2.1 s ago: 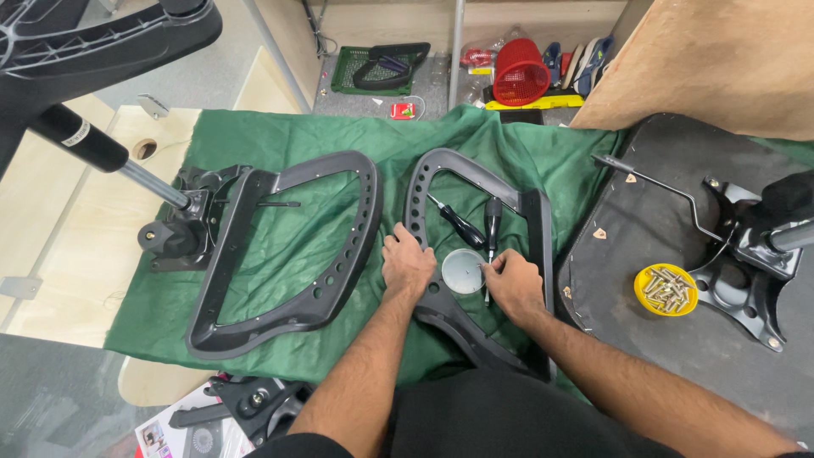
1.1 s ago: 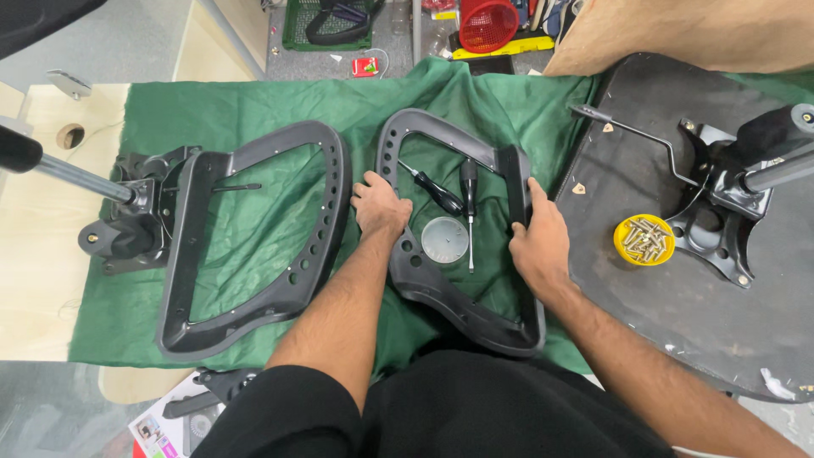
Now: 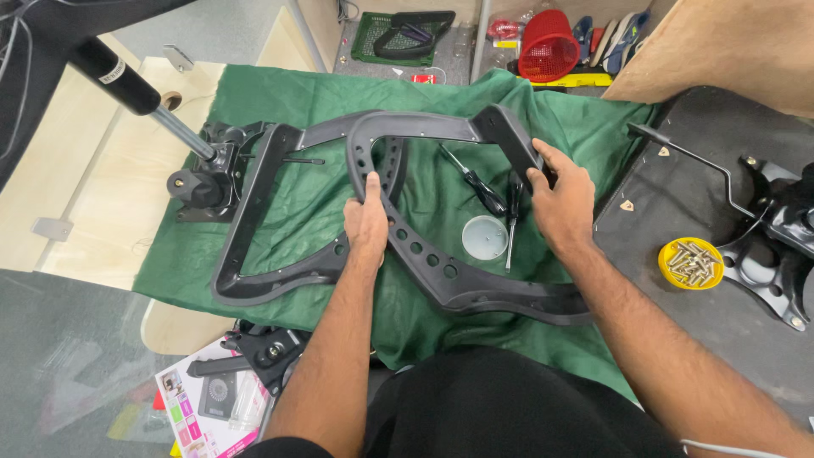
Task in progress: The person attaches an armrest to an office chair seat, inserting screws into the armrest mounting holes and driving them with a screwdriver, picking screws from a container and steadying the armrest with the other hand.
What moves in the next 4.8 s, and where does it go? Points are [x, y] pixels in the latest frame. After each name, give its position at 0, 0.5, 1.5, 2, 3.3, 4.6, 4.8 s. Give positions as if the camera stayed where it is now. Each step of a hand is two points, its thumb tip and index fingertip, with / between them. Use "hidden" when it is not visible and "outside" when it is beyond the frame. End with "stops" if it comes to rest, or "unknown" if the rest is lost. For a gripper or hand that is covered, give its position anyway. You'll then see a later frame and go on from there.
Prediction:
black plastic loop armrest with holes: [464, 214] [441, 157] [521, 161] [508, 184] [486, 194] stops
black-handled screwdriver: [480, 187] [480, 187] [480, 187] [480, 187] [477, 179] [514, 202] [524, 203]
left hand: [371, 172]/[381, 200] [334, 194]/[360, 217] [369, 188]/[397, 190] [410, 206]/[421, 228] [421, 222]/[431, 242] [413, 205]/[423, 229] [415, 205]/[427, 228]
right hand: [533, 172]/[538, 140] [527, 169]/[614, 134] [589, 184]/[592, 187] [588, 179]/[570, 187] [492, 201]/[491, 183] [555, 186]/[558, 179] [569, 187]/[568, 180]

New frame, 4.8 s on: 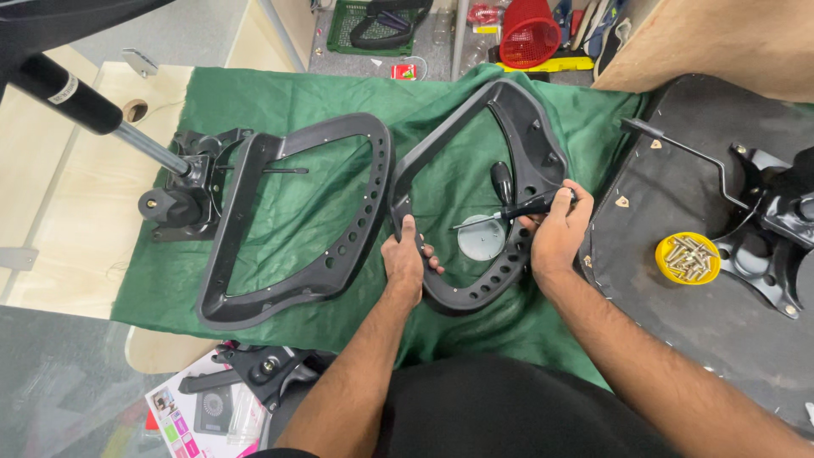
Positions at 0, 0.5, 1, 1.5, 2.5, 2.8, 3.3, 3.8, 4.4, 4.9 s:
black plastic loop armrest with holes: [478, 195] [496, 186] [502, 173] [505, 175] [506, 181] stops
black-handled screwdriver: [519, 210] [526, 207] [528, 204] [529, 198] [545, 201] [535, 204] [488, 227] [467, 231] [458, 248] [459, 257]
left hand: [407, 216]/[420, 239] [422, 198]/[433, 222] [423, 185]/[438, 209] [436, 198]/[423, 216] [445, 230]/[414, 220] [453, 259]/[417, 229] [463, 275]/[453, 224] [461, 271]/[463, 264] stops
right hand: [565, 191]/[564, 183] [571, 188]/[572, 176] [565, 189]/[569, 174] [565, 184]/[575, 167] [584, 194]/[601, 182] [574, 195]/[592, 172] [503, 204]/[518, 177] [464, 222]/[478, 190] [452, 236]/[471, 210] [465, 247]/[469, 220]

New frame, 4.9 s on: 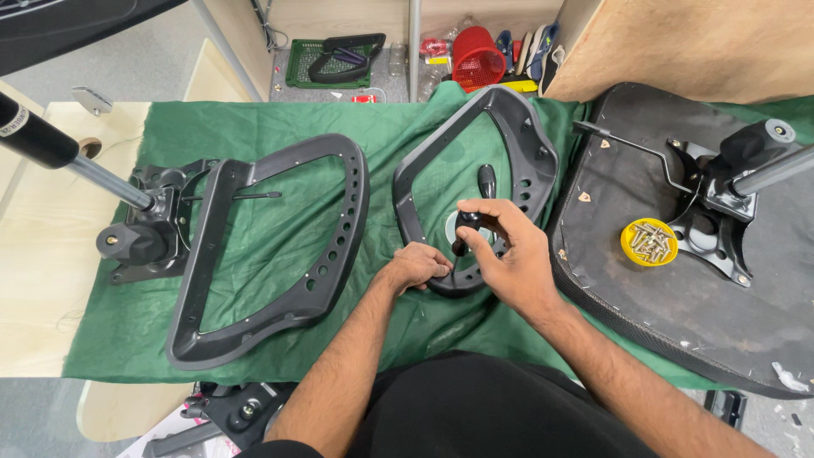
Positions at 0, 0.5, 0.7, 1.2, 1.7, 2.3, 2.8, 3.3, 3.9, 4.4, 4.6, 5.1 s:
left hand: [448, 270]/[449, 267] [446, 271]/[448, 268] [447, 270]/[449, 269] [448, 272]/[449, 269] [447, 273]/[449, 271] [447, 274]/[449, 272] [448, 271]/[448, 269] [443, 272]/[449, 266] [444, 276]/[450, 267] [467, 251]/[459, 203] [472, 244]/[465, 213] [480, 238]/[451, 216]
right hand: [462, 233]/[464, 206] [461, 235]/[470, 214] [466, 237]/[468, 207] [468, 242]/[473, 209] [461, 239]/[467, 215] [464, 244]/[466, 211] [460, 245]/[466, 216] [467, 240]/[467, 208] [471, 232]/[475, 201] [466, 232]/[456, 199] [483, 243]/[469, 199] [454, 263]/[464, 262]

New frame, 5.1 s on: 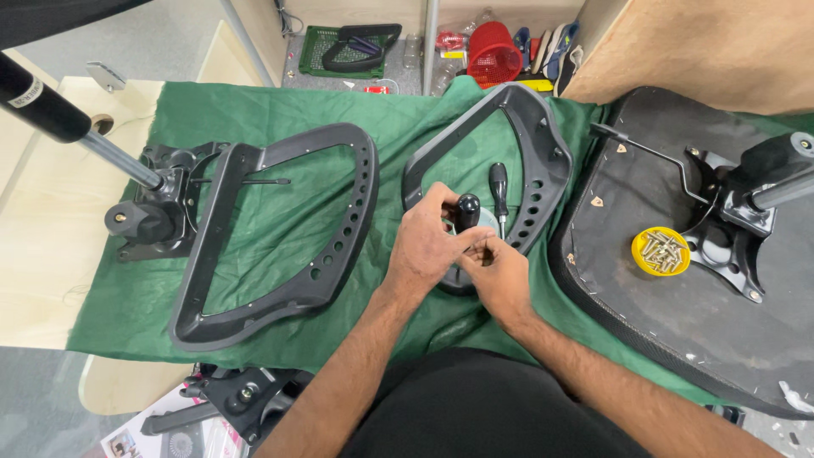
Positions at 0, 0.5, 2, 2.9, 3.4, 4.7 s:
left hand: [488, 231]/[460, 206] [488, 233]/[484, 195] [493, 233]/[478, 194] [483, 229]/[478, 192] [477, 224]/[470, 183] [471, 218]/[466, 186]

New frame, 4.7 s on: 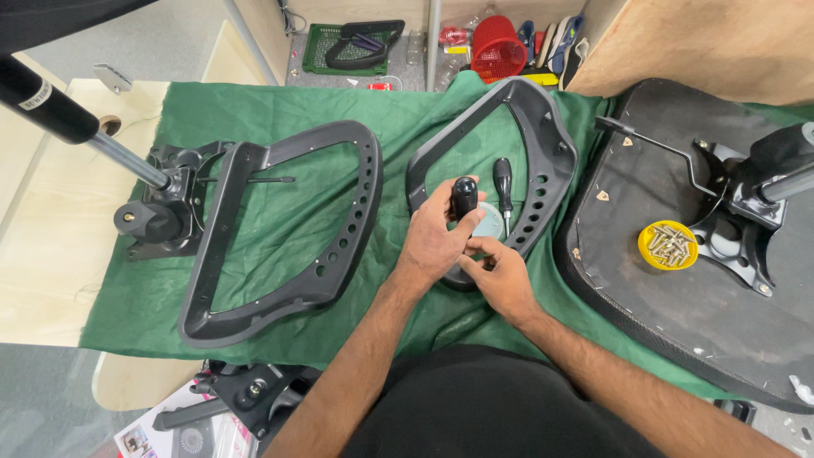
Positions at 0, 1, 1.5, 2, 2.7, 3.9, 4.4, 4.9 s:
black-handled screwdriver: [464, 205] [469, 198] [465, 194] [475, 187] [421, 157] [464, 237] stops
left hand: [478, 214]/[472, 182] [480, 211]/[479, 194] [482, 202]/[477, 186] [484, 199]/[478, 171] [430, 160]/[429, 173] [468, 261]/[455, 256] [466, 257]/[455, 256] [477, 261]/[452, 257]
right hand: [464, 261]/[463, 248] [468, 247]/[463, 238] [468, 244]/[464, 237] [470, 241]/[466, 233] [463, 249]/[460, 253] [486, 258]/[472, 269] stops

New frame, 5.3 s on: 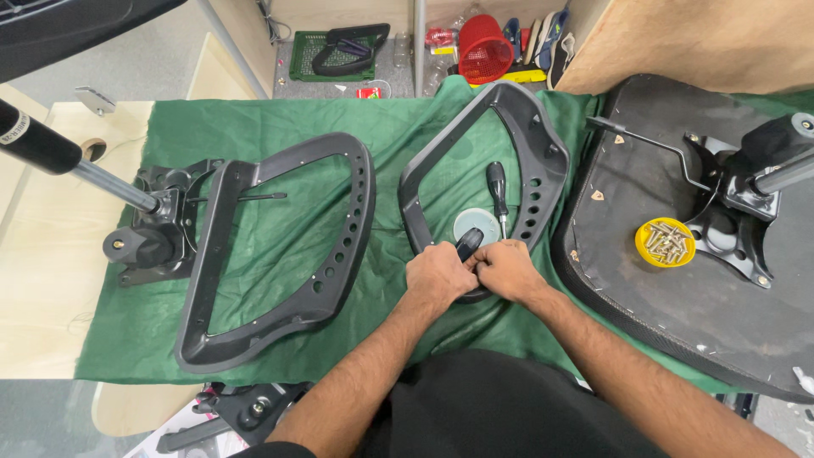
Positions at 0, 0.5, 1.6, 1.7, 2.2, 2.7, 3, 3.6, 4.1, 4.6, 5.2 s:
black-handled screwdriver: [467, 246] [448, 230] [456, 193] [453, 192] [471, 203] [471, 204] [465, 203] [462, 200] [447, 201] stops
left hand: [473, 272]/[450, 271] [467, 250]/[437, 256] [442, 226]/[443, 201] [439, 223]/[438, 199] [431, 248]/[425, 259] [427, 250]/[425, 250] stops
right hand: [481, 266]/[468, 268] [466, 261]/[462, 251] [446, 200]/[453, 159] [443, 198]/[452, 160] [469, 201]/[479, 169] [468, 202]/[479, 169] [463, 202]/[473, 169] [458, 200]/[467, 165] [435, 201]/[437, 167] [444, 201]/[453, 158] [439, 194]/[447, 168]

